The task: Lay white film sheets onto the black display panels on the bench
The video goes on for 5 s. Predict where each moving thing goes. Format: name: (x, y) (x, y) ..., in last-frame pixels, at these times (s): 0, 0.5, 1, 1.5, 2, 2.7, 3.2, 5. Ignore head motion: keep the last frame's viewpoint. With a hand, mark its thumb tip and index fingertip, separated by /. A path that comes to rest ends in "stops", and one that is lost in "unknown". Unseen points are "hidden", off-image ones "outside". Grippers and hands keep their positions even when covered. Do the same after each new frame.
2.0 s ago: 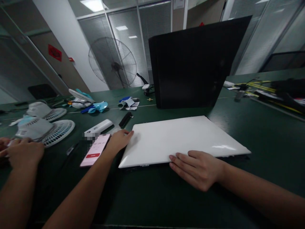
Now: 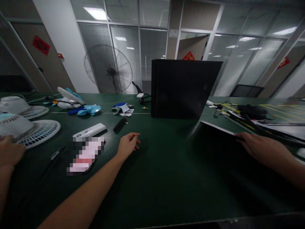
black display panel: (241, 158) (243, 142) (229, 163) (169, 160) (169, 155) stops
translucent glossy film sheet: hidden hidden (248, 142) (248, 142) (245, 145) (246, 146) (228, 149) (170, 155)
left hand: (139, 136)/(140, 135) (139, 137)/(140, 135) (138, 134)/(139, 134) (140, 143)/(140, 135) (143, 145)/(141, 136) (140, 143)/(139, 138) (138, 139)/(138, 136) (139, 142)/(138, 137)
right hand: (240, 142)/(238, 138) (249, 126)/(248, 120) (237, 180)/(218, 168) (181, 145)/(179, 141) (208, 133)/(211, 132) (205, 133)/(213, 132) (198, 133)/(204, 137) unknown

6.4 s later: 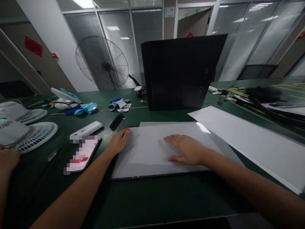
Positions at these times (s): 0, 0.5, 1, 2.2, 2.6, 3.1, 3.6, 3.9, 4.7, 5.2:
opaque white film sheet: hidden hidden hidden (248, 140) (248, 140) (248, 140) (255, 139) (258, 139) (258, 139) (187, 140)
translucent glossy film sheet: (183, 148) (168, 149) (167, 149) (167, 149) hidden hidden hidden hidden hidden hidden
translucent glossy film sheet: (250, 139) (250, 139) (250, 139) (183, 144) (169, 147) stops
right hand: (169, 161)/(165, 140) (170, 187)/(155, 157) (183, 136)/(179, 124) (169, 165)/(163, 142) (174, 146)/(172, 138) (188, 129)/(187, 122) (216, 123)/(225, 124) (209, 124)/(219, 122) (211, 122)/(215, 124) (170, 159)/(169, 158)

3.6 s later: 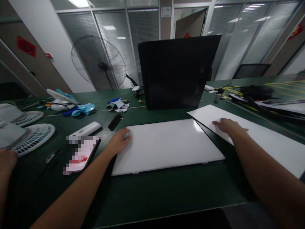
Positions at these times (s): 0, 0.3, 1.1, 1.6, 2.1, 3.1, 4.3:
opaque white film sheet: (248, 135) (250, 135) (249, 134) (183, 137) (167, 142) (166, 144) (167, 135)
right hand: (212, 120)/(220, 122) (205, 122)/(215, 119) (207, 120)/(210, 121) (168, 156)/(167, 155) (166, 176)/(155, 168) (163, 170)/(162, 165) (168, 160)/(165, 156)

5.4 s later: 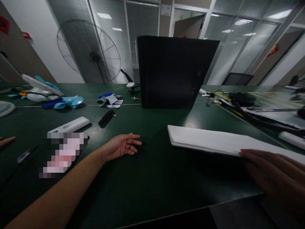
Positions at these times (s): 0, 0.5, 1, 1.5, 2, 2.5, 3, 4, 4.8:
black display panel: hidden (234, 142) (232, 131) (230, 121) (228, 125) (229, 155) (229, 154) (228, 130) (177, 176)
opaque white film sheet: hidden hidden hidden (195, 105) (197, 105) (235, 118) stops
left hand: (133, 134)/(140, 137) (116, 129)/(119, 127) (117, 130)/(119, 127) (117, 130)/(119, 127) (118, 130)/(119, 127) (117, 130)/(120, 127) (117, 130)/(120, 127) (116, 130)/(119, 127) (121, 130)/(125, 129)

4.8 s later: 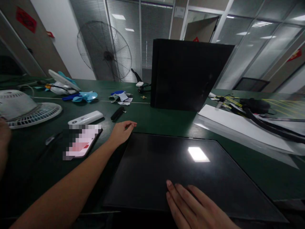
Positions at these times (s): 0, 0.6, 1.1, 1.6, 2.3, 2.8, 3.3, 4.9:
black display panel: (183, 172) (161, 144) (164, 143) (160, 148) stops
opaque white film sheet: (243, 127) (243, 127) (243, 127) (243, 127) (244, 135) (243, 139) (199, 138) (161, 146)
left hand: (134, 125)/(136, 125) (135, 130)/(133, 124) (137, 130)/(135, 124) (136, 129)/(134, 122) (132, 127)/(127, 125) (137, 132)/(132, 124) (135, 126)/(131, 121) (134, 129)/(130, 123)
right hand: (176, 212)/(167, 197) (193, 197)/(167, 161) unknown

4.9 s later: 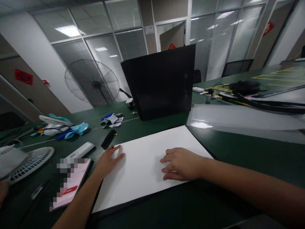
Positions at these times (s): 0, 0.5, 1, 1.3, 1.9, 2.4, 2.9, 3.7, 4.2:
translucent glossy film sheet: (245, 118) (245, 118) (245, 118) (246, 118) (248, 125) (247, 129) (221, 142) (151, 172) (148, 172)
right hand: (165, 181)/(164, 173) (170, 155)/(164, 147) (182, 135)/(180, 127) (200, 124)/(208, 119) (197, 123)/(205, 118) (202, 120)/(207, 121) (183, 128)/(188, 130) (163, 161)/(163, 149) (166, 155)/(172, 153)

